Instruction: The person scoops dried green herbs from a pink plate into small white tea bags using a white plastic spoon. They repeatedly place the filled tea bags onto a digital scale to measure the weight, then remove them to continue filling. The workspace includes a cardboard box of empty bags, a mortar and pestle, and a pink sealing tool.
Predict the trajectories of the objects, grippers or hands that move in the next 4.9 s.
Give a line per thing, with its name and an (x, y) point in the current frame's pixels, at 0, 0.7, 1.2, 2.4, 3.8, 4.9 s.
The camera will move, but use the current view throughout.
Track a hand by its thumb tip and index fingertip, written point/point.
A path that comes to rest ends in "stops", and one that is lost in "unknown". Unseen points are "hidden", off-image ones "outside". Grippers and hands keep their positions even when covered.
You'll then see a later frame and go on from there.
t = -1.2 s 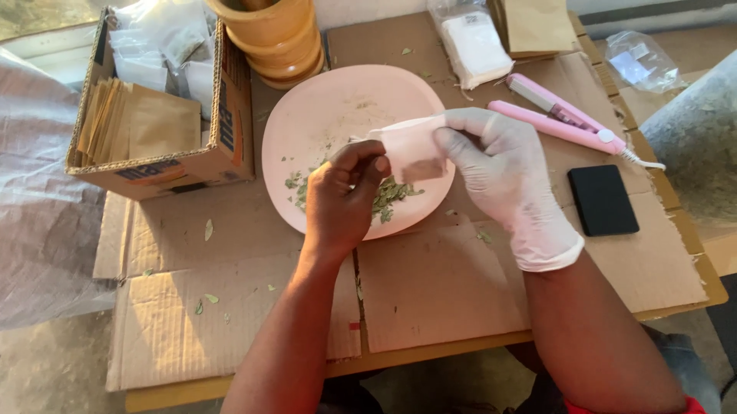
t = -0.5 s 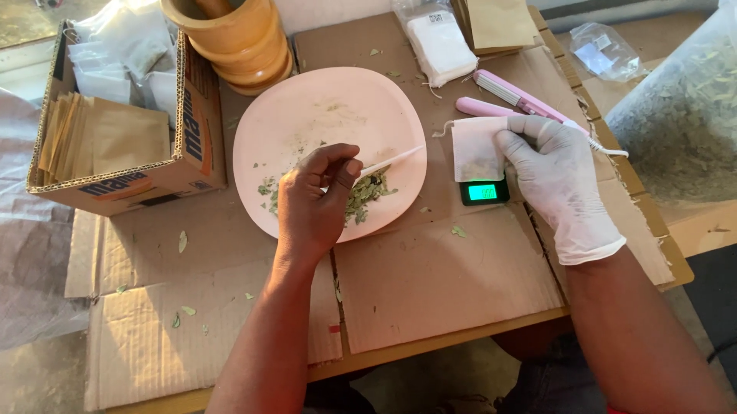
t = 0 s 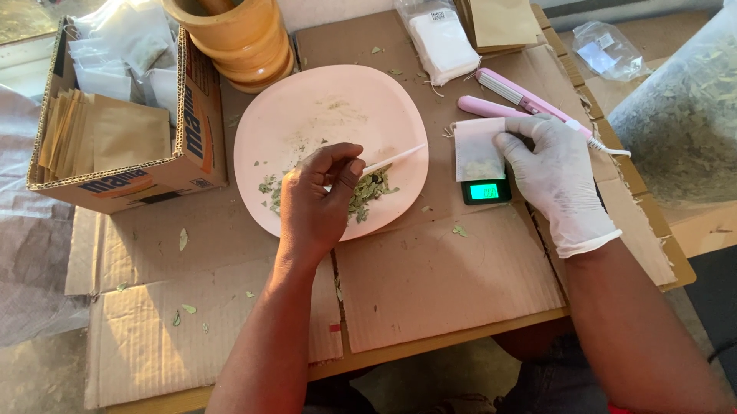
right hand: (499, 135)/(466, 125) (526, 123)/(521, 104) (526, 124)/(518, 109) (525, 126)/(518, 110) (523, 127)/(513, 112) (475, 140)/(473, 120)

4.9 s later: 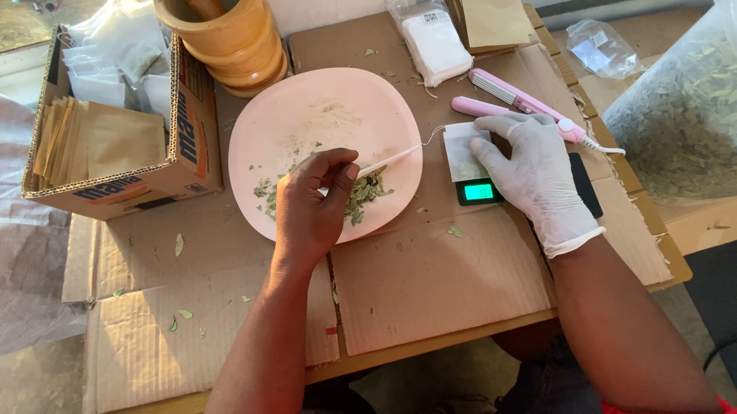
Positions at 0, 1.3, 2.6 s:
right hand: (468, 140)/(466, 120) (507, 118)/(505, 94) (474, 133)/(470, 133)

